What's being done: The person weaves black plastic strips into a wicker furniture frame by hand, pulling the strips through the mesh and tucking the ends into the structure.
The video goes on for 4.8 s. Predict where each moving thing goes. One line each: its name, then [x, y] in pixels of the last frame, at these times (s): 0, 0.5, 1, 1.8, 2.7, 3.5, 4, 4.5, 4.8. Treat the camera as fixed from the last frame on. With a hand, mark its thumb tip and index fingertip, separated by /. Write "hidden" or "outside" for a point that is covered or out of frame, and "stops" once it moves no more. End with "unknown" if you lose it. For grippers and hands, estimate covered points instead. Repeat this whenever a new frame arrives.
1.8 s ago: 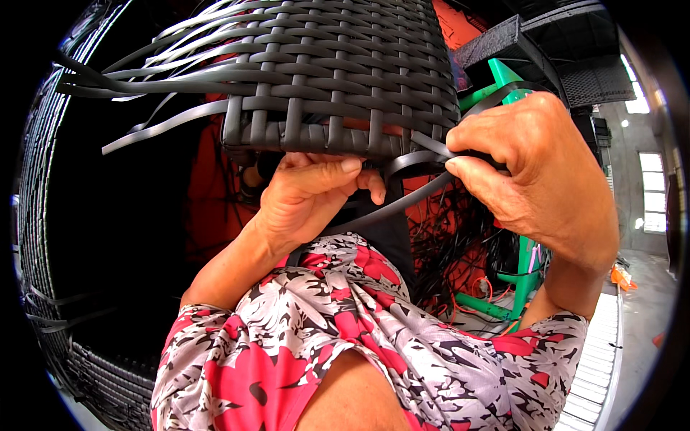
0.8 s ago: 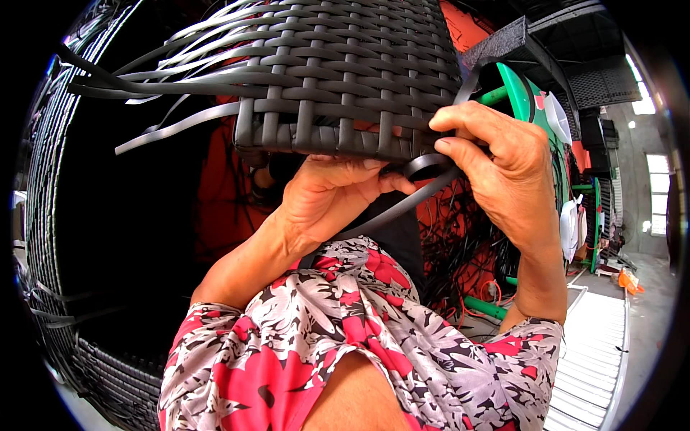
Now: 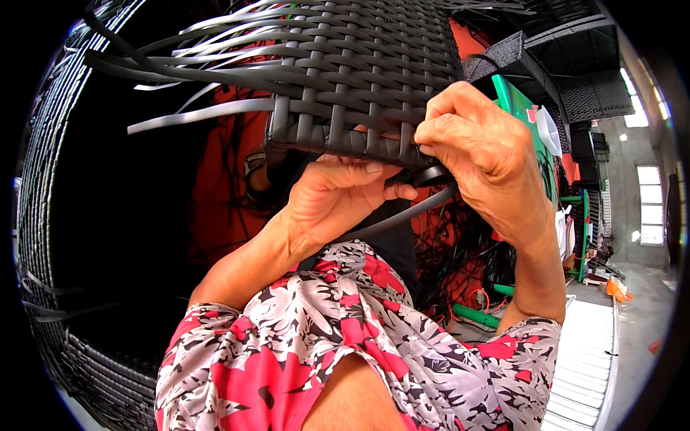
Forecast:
black wicker furniture frame: [361, 75] [363, 76] [367, 78] [367, 80] [391, 68] [379, 58] [380, 68] [372, 74] [373, 73]
long black plastic strip: [418, 208] [414, 208] [416, 216] [421, 218] [442, 217] [428, 230] [425, 231] stops
left hand: [378, 167]/[386, 122] [344, 164]/[360, 108] [347, 164]/[364, 119] [359, 168]/[375, 117] [376, 166]/[382, 107] [371, 175]/[384, 111] [333, 179]/[367, 127] [339, 176]/[376, 134] [342, 177]/[373, 133]
right hand: [426, 141]/[419, 129] [418, 130]/[405, 118] [425, 135]/[426, 131] [420, 129]/[420, 118] [441, 148]/[448, 141] [410, 134]/[405, 117] [377, 146]/[379, 145] [375, 141]/[385, 145] [373, 146]/[377, 142]

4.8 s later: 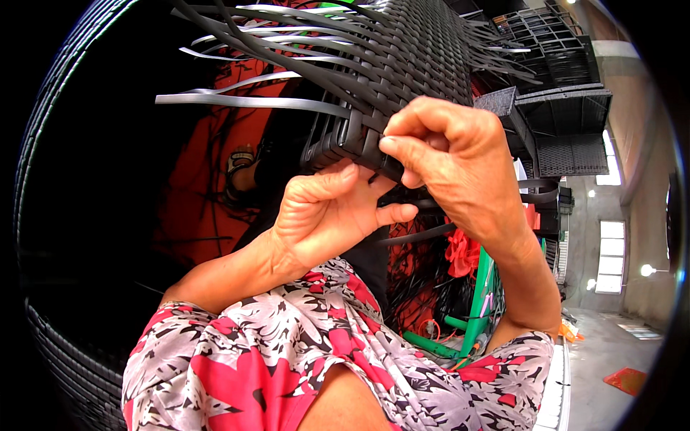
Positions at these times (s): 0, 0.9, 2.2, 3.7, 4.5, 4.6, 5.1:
black wicker furniture frame: [404, 67] [403, 51] [400, 30] [451, 126] [475, 149] [475, 147] [559, 249]
long black plastic strip: [426, 234] [432, 235] [426, 236] [456, 245] [437, 232] [432, 232] [589, 209]
left hand: [347, 165]/[384, 129] [375, 166]/[412, 127] [376, 162]/[403, 117] [438, 217]/[447, 195] [419, 240]/[437, 211] [409, 242]/[430, 213] [629, 211]/[524, 167]
right hand: [385, 140]/[389, 137] [400, 139]/[403, 126] [384, 134]/[388, 115] [457, 236]/[467, 225] [456, 228]/[474, 204] [457, 223]/[474, 206] [590, 252]/[568, 208]

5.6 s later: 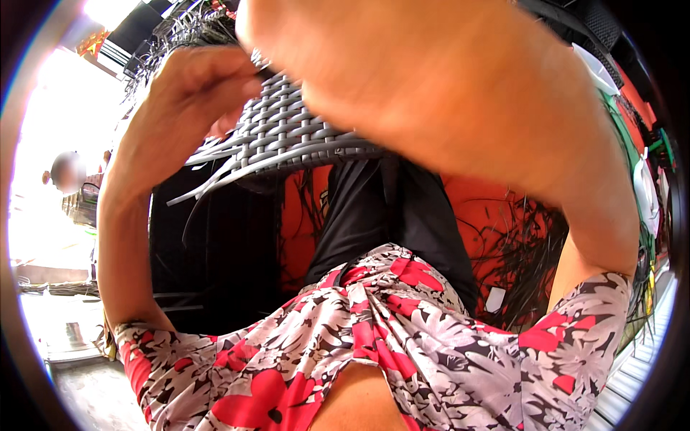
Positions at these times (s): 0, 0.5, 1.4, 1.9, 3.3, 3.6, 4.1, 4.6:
black wicker furniture frame: [282, 124] [282, 124] [238, 115] [231, 130] [300, 107] [304, 103] [299, 100] [283, 104]
long black plastic strip: [262, 73] [440, 91] [381, 101] [338, 159] [420, 120] [410, 120] [414, 117] [395, 143]
left hand: [231, 89]/[221, 105] [323, 130]/[309, 86] [313, 152]/[337, 148] [305, 172]/[320, 141] [361, 136]/[373, 128] [365, 132]/[381, 124] [361, 127]/[377, 119] [326, 127]/[369, 110]
right hand: [284, 55]/[322, 67] [468, 40]/[462, 40] [385, 106]/[381, 90] [359, 127]/[343, 121] [433, 124]/[462, 134] [421, 125]/[450, 133] [417, 109]/[457, 117] [411, 119]/[435, 110]

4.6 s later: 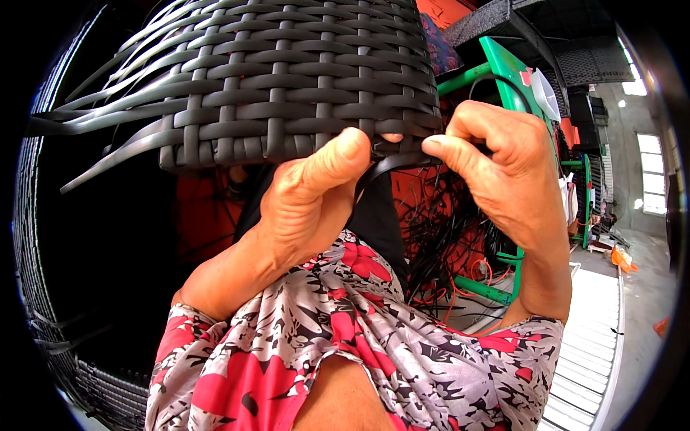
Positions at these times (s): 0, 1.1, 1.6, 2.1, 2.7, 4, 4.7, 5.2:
black wicker furniture frame: [304, 81] [324, 57] [314, 61] [326, 60] [320, 77] [330, 80] [342, 69] [348, 58]
long black plastic strip: [397, 162] [406, 169] [401, 159] [561, 151] [407, 175] [413, 176] [410, 176] [391, 182]
left hand: [345, 136]/[388, 115] [364, 123]/[360, 139] [334, 124]/[344, 100] [341, 130]/[360, 113] [323, 146]/[360, 126] [348, 156]/[364, 84] [330, 164]/[362, 62] [307, 158]/[339, 80]
right hand: [430, 142]/[464, 146] [467, 121]/[442, 82] [423, 146]/[430, 148] [402, 128]/[404, 128] [413, 138]/[417, 132] [415, 139]/[414, 125] [402, 125]/[408, 93] [389, 150]/[395, 137]

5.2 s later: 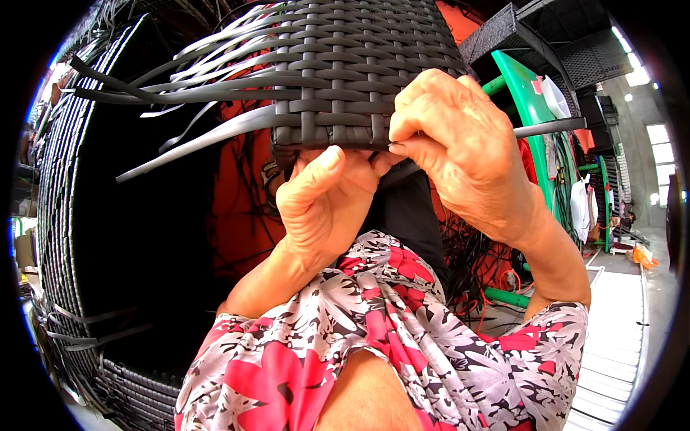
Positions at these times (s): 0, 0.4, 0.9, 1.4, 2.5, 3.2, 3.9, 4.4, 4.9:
black wicker furniture frame: [356, 70] [343, 57] [307, 70] [353, 53] [332, 64] [349, 56] [351, 54] [329, 58] [326, 60]
long black plastic strip: [401, 172] [551, 131] [531, 121] [418, 161] [403, 167] [411, 163] [415, 165] [384, 169] [373, 166]
left hand: [327, 153]/[351, 90] [324, 170]/[329, 84] [312, 149]/[321, 90] [335, 135]/[357, 96] [348, 139]/[353, 110] [363, 138]/[374, 83] [386, 149]/[377, 86] [371, 151]/[365, 101] [369, 145]/[367, 111]
right hand: [398, 146]/[401, 132] [369, 118]/[380, 112] [340, 113]/[360, 105] [393, 112]/[384, 103] [382, 115]/[379, 110] [402, 114]/[401, 99] [395, 109]/[381, 91] [374, 120]/[352, 106] [367, 127]/[354, 120]

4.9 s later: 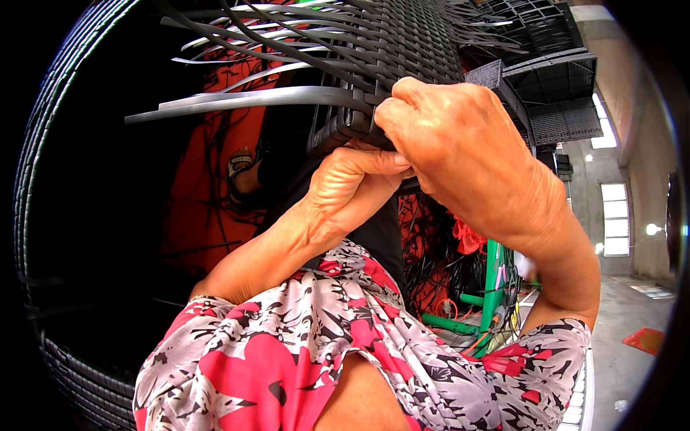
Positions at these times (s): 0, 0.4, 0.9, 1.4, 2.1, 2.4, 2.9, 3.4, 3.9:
black wicker furniture frame: [397, 54] [393, 38] [431, 148] [450, 95] [434, 67] [429, 60] [409, 54] [403, 37] [426, 58]
long black plastic strip: [410, 185] [422, 178] [495, 182] [520, 184] [434, 132] [410, 132] [396, 131] [370, 114] [412, 110]
left hand: [403, 161]/[408, 124] [398, 155]/[402, 112] [433, 162]/[441, 129] [414, 171]/[418, 150] [387, 146]/[368, 104] [385, 142]/[371, 105] [385, 142]/[372, 105] [376, 129]/[367, 100] [279, 56]/[279, 61]
right hand: [412, 141]/[407, 129] [394, 127]/[404, 110] [325, 48]/[341, 4] outside [450, 120]/[443, 113] [427, 130]/[432, 125] [404, 124]/[407, 117] [382, 106]/[393, 97] [528, 41]/[523, 25]

